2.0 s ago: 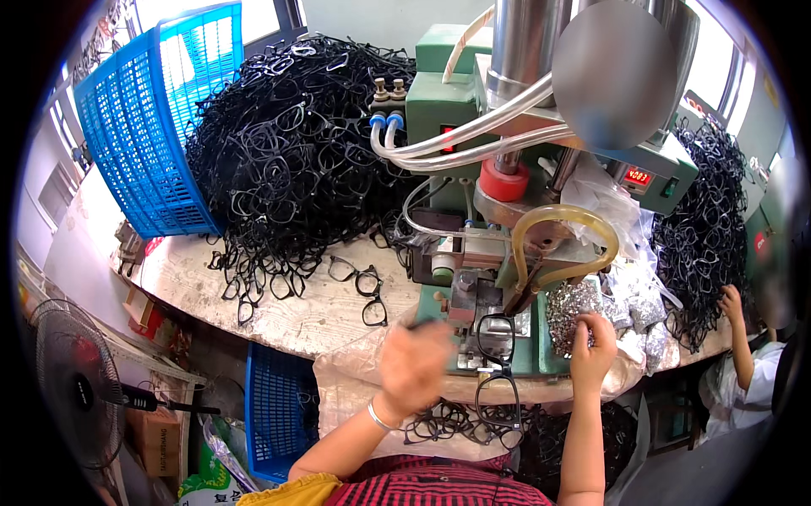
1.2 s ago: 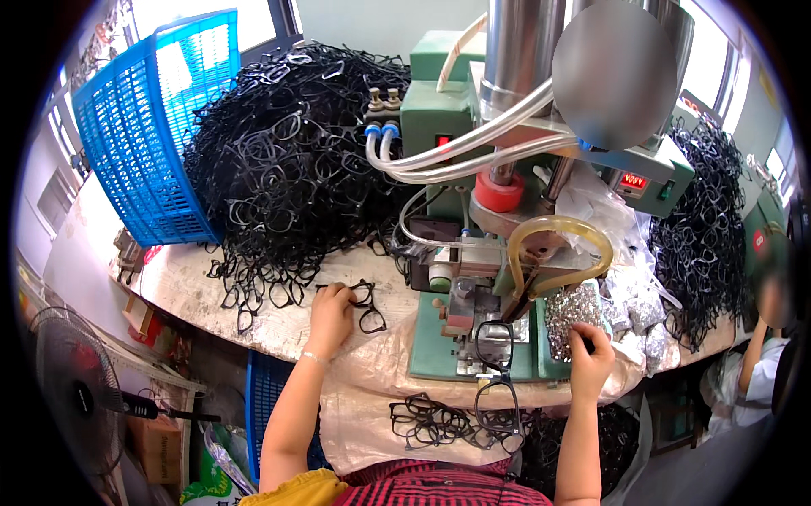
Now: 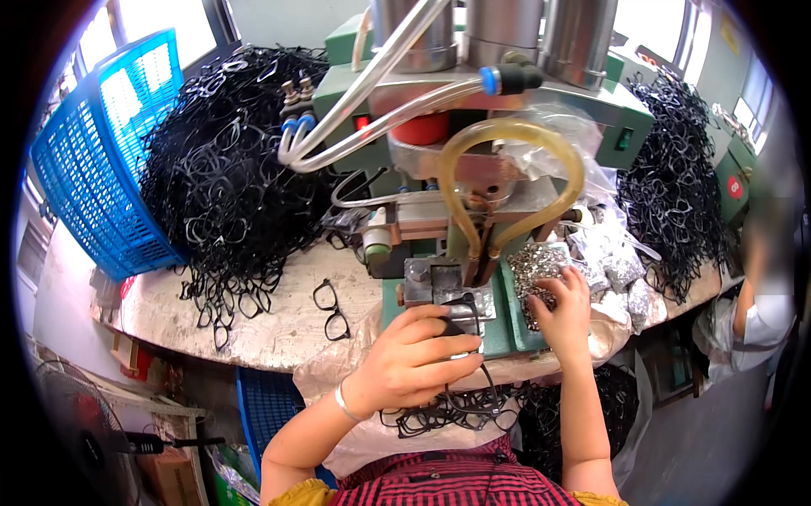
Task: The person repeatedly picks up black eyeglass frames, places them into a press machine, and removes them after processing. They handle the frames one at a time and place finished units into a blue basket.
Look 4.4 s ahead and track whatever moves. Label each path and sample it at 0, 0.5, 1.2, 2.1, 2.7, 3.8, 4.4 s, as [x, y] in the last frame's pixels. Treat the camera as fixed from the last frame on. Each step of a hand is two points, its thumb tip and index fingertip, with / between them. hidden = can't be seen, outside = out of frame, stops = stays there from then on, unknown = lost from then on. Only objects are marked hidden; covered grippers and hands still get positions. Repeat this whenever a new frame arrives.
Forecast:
black eyeglass frame: [332, 310] [332, 310] [331, 309] [379, 315] [465, 358] stops
black eyeglass frame: hidden hidden hidden hidden hidden [226, 313] [354, 323]
left hand: [456, 373]/[476, 359] outside/[443, 492] [317, 313]/[327, 294] [370, 356]/[375, 351] [465, 367]/[490, 354] [234, 308]/[234, 306] [316, 279]/[354, 290]
right hand: [535, 299]/[540, 287] [549, 290]/[549, 286] [564, 308]/[567, 302] [471, 302]/[489, 263] [551, 296]/[555, 291] [529, 306]/[531, 296] [471, 294]/[487, 258]

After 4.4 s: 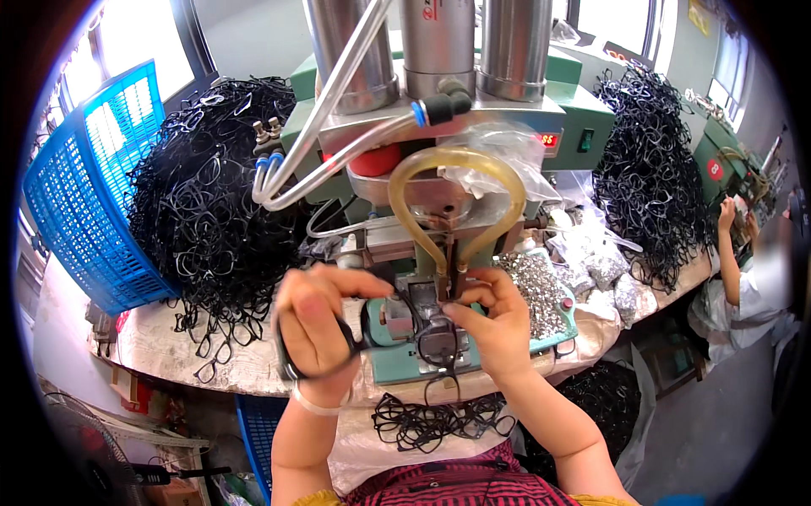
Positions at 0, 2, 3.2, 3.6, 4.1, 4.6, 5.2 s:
black eyeglass frame: [332, 344] hidden [446, 370] hidden hidden hidden hidden
black eyeglass frame: hidden hidden [291, 287] [316, 350] [464, 372] stops
left hand: [293, 307]/[333, 314] [338, 253]/[328, 241] [294, 294]/[295, 287] [328, 352]/[332, 347] [445, 382]/[468, 367] [344, 274]/[353, 261] [290, 295]/[291, 290]
right hand: [451, 309]/[465, 273] [498, 288]/[503, 286] [456, 307]/[471, 278] [466, 333]/[474, 290] [529, 306]/[534, 299] [543, 288]/[541, 285] [560, 325]/[563, 317]

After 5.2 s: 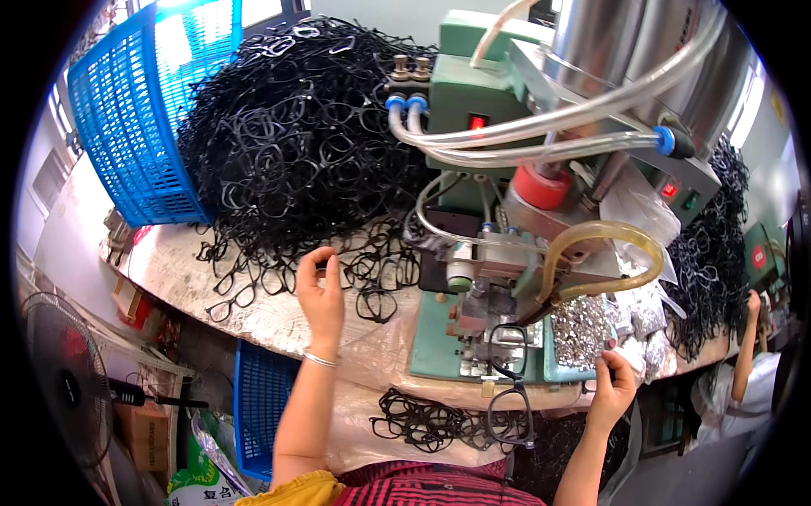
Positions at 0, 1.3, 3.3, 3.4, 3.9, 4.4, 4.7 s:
black eyeglass frame: hidden hidden [379, 324] [433, 259] [436, 253] [502, 375] [510, 380]
left hand: [342, 257]/[345, 252] [492, 390]/[512, 387] [374, 295]/[381, 291] [429, 272]/[437, 253] [434, 260]/[443, 244] [498, 389]/[519, 381] [506, 386]/[525, 378]
right hand: [597, 360]/[602, 354] [573, 336]/[581, 326] [525, 317]/[550, 283] [519, 314]/[546, 277] [519, 317]/[542, 280] [570, 334]/[579, 322] [574, 324]/[577, 320]

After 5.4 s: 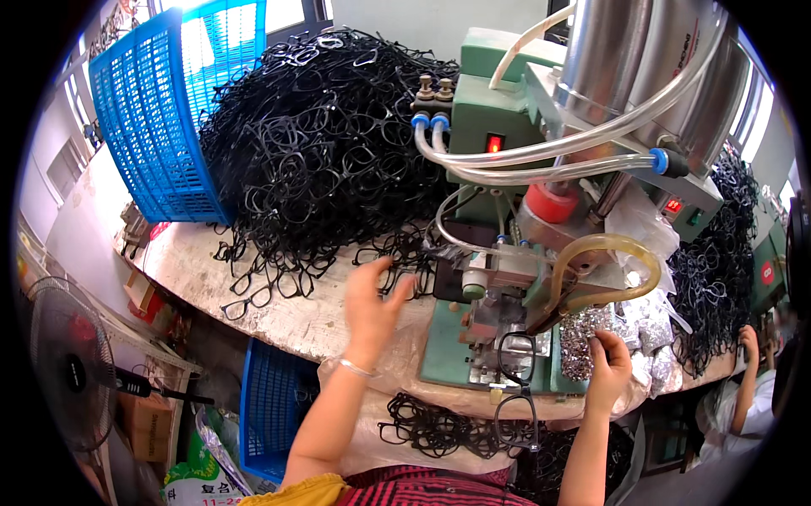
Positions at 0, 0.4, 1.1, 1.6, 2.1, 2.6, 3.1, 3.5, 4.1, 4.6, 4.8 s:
black eyeglass frame: [363, 291] [357, 289] [450, 273] [433, 336] [453, 337] [510, 387] [510, 388] [510, 388] [510, 388] hidden hidden
black eyeglass frame: hidden hidden hidden hidden hidden hidden hidden hidden [342, 249] [412, 263] [470, 371]
left hand: [421, 290]/[386, 259] [367, 304]/[349, 282] [467, 302]/[471, 290] [448, 335]/[453, 323] [472, 351]/[480, 342] [506, 397]/[528, 390] [371, 323]/[368, 312] [392, 263]/[396, 252] [344, 257]/[344, 239] [472, 290]/[481, 281] [498, 383]/[516, 378]
right hand: [594, 341]/[596, 334] [582, 363]/[586, 355] [528, 330]/[556, 297] [527, 327]/[561, 289] [546, 359]/[553, 316] [577, 343]/[581, 339] [615, 345]/[610, 342] [602, 339]/[603, 337] [550, 328]/[559, 318] [533, 333]/[562, 294] [544, 353]/[560, 319]

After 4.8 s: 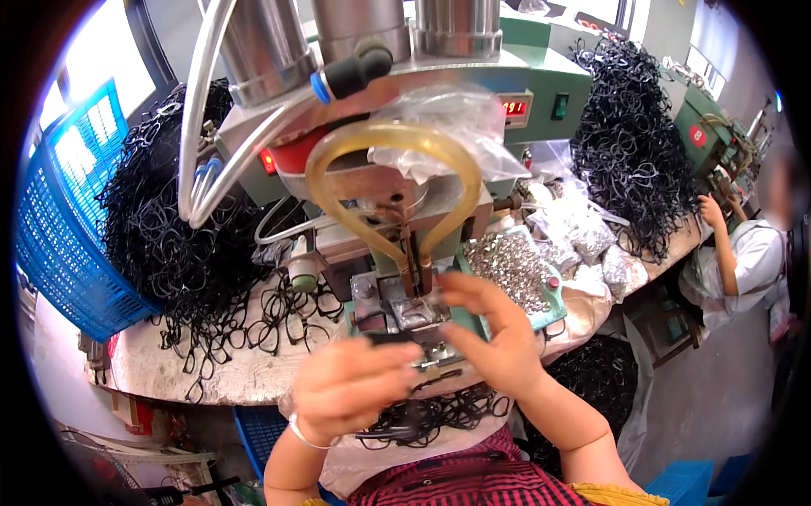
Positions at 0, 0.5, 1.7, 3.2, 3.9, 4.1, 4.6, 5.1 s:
black eyeglass frame: [399, 361] [446, 357] [458, 362] hidden hidden hidden hidden hidden
black eyeglass frame: hidden hidden [277, 329] [302, 280] [310, 332] [300, 354] [402, 357] [447, 356]
left hand: [391, 376]/[402, 367] [452, 392]/[459, 375] [280, 335]/[281, 327] [331, 302]/[320, 289] [301, 337]/[307, 335] [305, 336]/[303, 327] [413, 380]/[422, 370] [430, 382]/[445, 364]
right hand: [451, 320]/[453, 280] [510, 287]/[513, 281] [545, 299]/[545, 294] [518, 281]/[520, 275] [443, 293]/[443, 282] [428, 301]/[436, 282] [487, 296]/[492, 264] [542, 255]/[547, 250]

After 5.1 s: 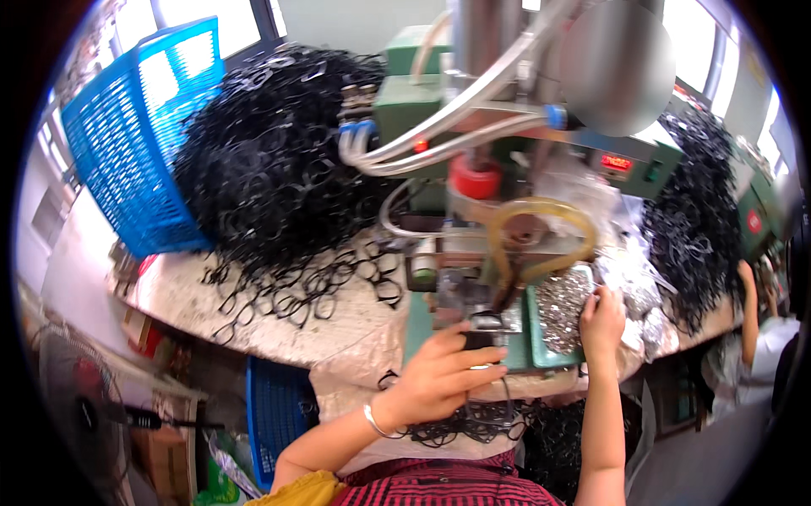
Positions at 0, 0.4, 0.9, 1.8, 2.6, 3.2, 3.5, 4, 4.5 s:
black eyeglass frame: hidden hidden [326, 264] [398, 264] [487, 369] [488, 368] [488, 368] [488, 368] hidden
black eyeglass frame: hidden hidden hidden hidden hidden [384, 280] [375, 294] [362, 303] [480, 347]
left hand: [477, 384]/[499, 368] [337, 286]/[336, 271] [335, 265]/[330, 267] [383, 285]/[390, 279] [457, 391]/[466, 380] [372, 265]/[376, 257] [378, 287]/[374, 285] [343, 293]/[353, 287] [473, 378]/[485, 369]
right hand: [593, 297]/[598, 294] [568, 304]/[572, 304] [589, 309]/[589, 307] [498, 315]/[515, 283] [568, 308]/[571, 305] [567, 302]/[570, 296] [585, 346]/[588, 342] [501, 309]/[518, 288] [541, 319]/[548, 304]

